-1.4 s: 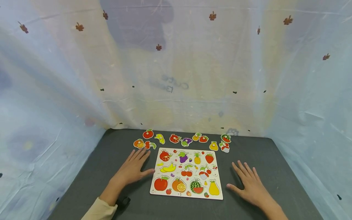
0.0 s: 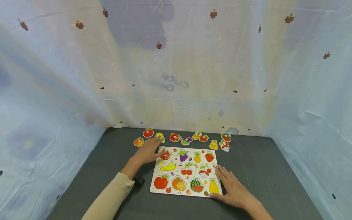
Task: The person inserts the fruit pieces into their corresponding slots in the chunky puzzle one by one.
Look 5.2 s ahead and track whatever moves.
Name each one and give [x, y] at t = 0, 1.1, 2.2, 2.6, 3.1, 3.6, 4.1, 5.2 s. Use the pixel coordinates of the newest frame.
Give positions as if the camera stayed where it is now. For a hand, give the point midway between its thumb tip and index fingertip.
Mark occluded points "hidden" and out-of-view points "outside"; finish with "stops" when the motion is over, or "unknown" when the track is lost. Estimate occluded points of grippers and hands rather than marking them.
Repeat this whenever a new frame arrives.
red pomegranate puzzle piece: [175, 137] [175, 137] [175, 137] [176, 138] [176, 138] [175, 137] [171, 138] [164, 144]
left hand: [162, 147] [169, 137] [172, 137] [172, 138] [172, 138] [170, 137] [167, 139] [160, 145]

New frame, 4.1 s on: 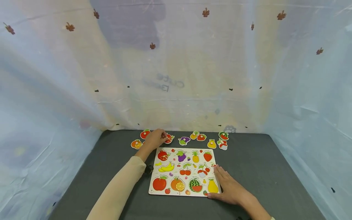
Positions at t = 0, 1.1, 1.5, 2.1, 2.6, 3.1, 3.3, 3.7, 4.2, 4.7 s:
red pomegranate puzzle piece: [168, 139] [161, 145] [162, 150] [164, 155] [164, 155] stops
left hand: [164, 140] [157, 146] [158, 151] [160, 155] [160, 157] [160, 157] [160, 157] [160, 157] [160, 157] [163, 155]

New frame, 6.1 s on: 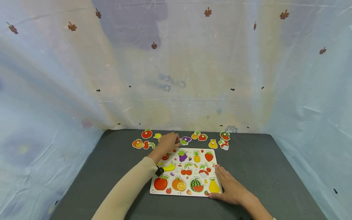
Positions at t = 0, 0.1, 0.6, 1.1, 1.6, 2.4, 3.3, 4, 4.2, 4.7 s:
purple grapes puzzle piece: [186, 141] [186, 141] [186, 141] [186, 141] [187, 140] [187, 140] [184, 141] [183, 148] [182, 152] [182, 155]
left hand: [177, 145] [178, 144] [181, 142] [183, 141] [183, 141] [183, 141] [180, 142] [180, 148] [180, 151] [180, 155]

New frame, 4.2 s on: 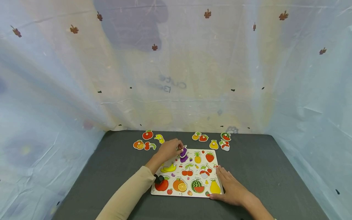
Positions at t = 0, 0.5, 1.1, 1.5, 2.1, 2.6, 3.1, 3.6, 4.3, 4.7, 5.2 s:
left hand: [181, 152] [181, 156] [181, 157] [182, 157] [182, 157] [182, 157] [180, 157] [172, 158] [162, 166] [159, 178] [158, 184]
right hand: [211, 183] [211, 184] [211, 184] [211, 184] [211, 184] [211, 184] [211, 184] [211, 175] [209, 155] [206, 144] [202, 138]

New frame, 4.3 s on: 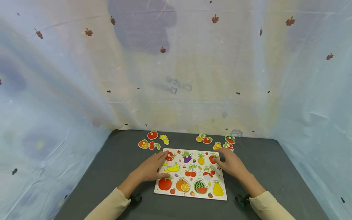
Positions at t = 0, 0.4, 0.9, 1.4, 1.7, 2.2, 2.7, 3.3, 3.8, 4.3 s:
yellow pineapple puzzle piece: [200, 138] [200, 138] [200, 138] [200, 138] [200, 138] [200, 138] [199, 139] [198, 140] [199, 141] [201, 146]
left hand: [166, 166] [163, 177] [161, 183] stops
right hand: [212, 156] [210, 146] [206, 140] [202, 138] [201, 138] [198, 138] [198, 139] [196, 139] [197, 141] [200, 147]

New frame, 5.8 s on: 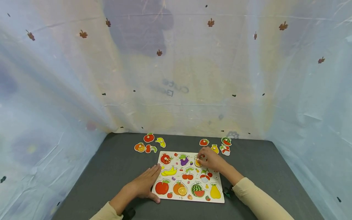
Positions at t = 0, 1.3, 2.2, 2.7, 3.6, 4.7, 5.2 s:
right hand: [196, 162] [195, 163] [196, 153] [201, 145] stops

